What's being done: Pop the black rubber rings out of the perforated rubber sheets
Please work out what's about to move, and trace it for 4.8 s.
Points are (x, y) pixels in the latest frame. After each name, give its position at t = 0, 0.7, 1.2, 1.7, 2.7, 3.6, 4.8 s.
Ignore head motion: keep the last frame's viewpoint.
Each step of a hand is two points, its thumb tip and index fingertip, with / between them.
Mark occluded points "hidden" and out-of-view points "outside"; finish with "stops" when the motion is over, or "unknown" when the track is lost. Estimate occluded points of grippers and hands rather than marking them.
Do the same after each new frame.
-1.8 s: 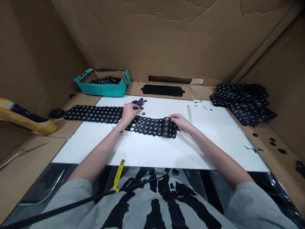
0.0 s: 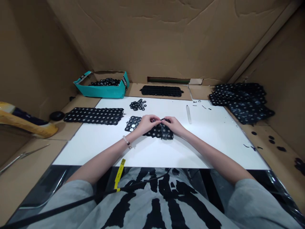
left hand: (161, 121)/(160, 122) (159, 121)/(159, 122) (158, 121)/(159, 122) (157, 121)/(158, 122) (154, 116)/(154, 114) (143, 106)/(144, 106) (157, 121)/(157, 120)
right hand: (162, 120)/(162, 124) (125, 211)/(124, 210) (114, 214)/(118, 203) (147, 124)/(148, 124) (162, 117)/(161, 121) (160, 122)/(163, 123) (158, 122)/(157, 123)

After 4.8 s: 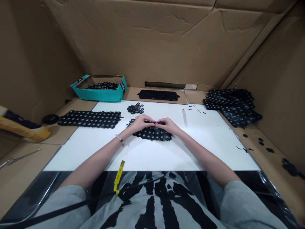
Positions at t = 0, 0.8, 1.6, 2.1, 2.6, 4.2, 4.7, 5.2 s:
black perforated rubber sheet: (150, 132) (149, 130) (151, 132) (152, 130) (153, 132) (154, 127) (155, 127) (153, 129)
left hand: (155, 124)/(155, 124) (144, 114)/(145, 112) (155, 127)/(153, 124) (137, 109)/(138, 109) (156, 125)/(154, 122) (129, 105)/(130, 105) (152, 121)/(152, 118) (151, 120)/(151, 120)

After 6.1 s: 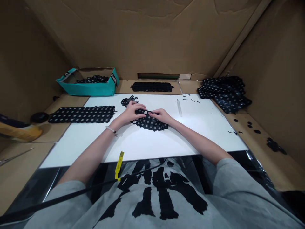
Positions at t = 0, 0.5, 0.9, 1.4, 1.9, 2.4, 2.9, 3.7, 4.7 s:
black perforated rubber sheet: (149, 122) (147, 122) (148, 123) (148, 119) (151, 122) (153, 122) (155, 122) stops
left hand: (144, 114)/(145, 110) (142, 111)/(142, 110) (144, 114)/(145, 113) (125, 101)/(126, 98) (144, 114)/(143, 114) (149, 114)/(148, 113) (145, 108)/(145, 110) (140, 109)/(141, 106) (134, 103)/(134, 101)

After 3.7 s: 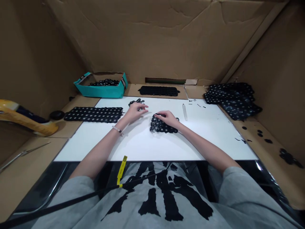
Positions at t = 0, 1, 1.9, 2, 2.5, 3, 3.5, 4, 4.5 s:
left hand: (147, 110)/(147, 108) (141, 105)/(141, 103) (146, 117)/(148, 112) (144, 114)/(146, 108) (128, 99)/(127, 96) (130, 104)/(132, 100) (154, 118)/(154, 115) (142, 106)/(142, 107) (134, 103)/(134, 100)
right hand: (156, 115)/(155, 117) (156, 117)/(156, 118) (155, 120)/(158, 122) stops

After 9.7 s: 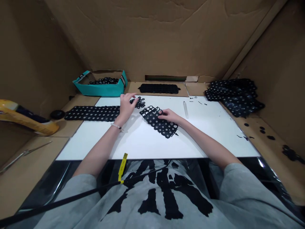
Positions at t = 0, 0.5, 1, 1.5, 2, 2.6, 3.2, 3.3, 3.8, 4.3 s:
black perforated rubber sheet: (159, 122) (160, 122) (157, 120) (159, 122) (154, 118) (157, 121) (153, 116) (153, 118) (155, 119) (151, 115)
left hand: (139, 100)/(139, 96) (155, 114)/(156, 113) (132, 100)/(133, 100) (156, 117)/(156, 114) (142, 104)/(143, 103) (153, 114)/(154, 111) (142, 103)/(144, 103) (134, 99)/(135, 99) (156, 116)/(157, 113) (146, 105)/(146, 108)

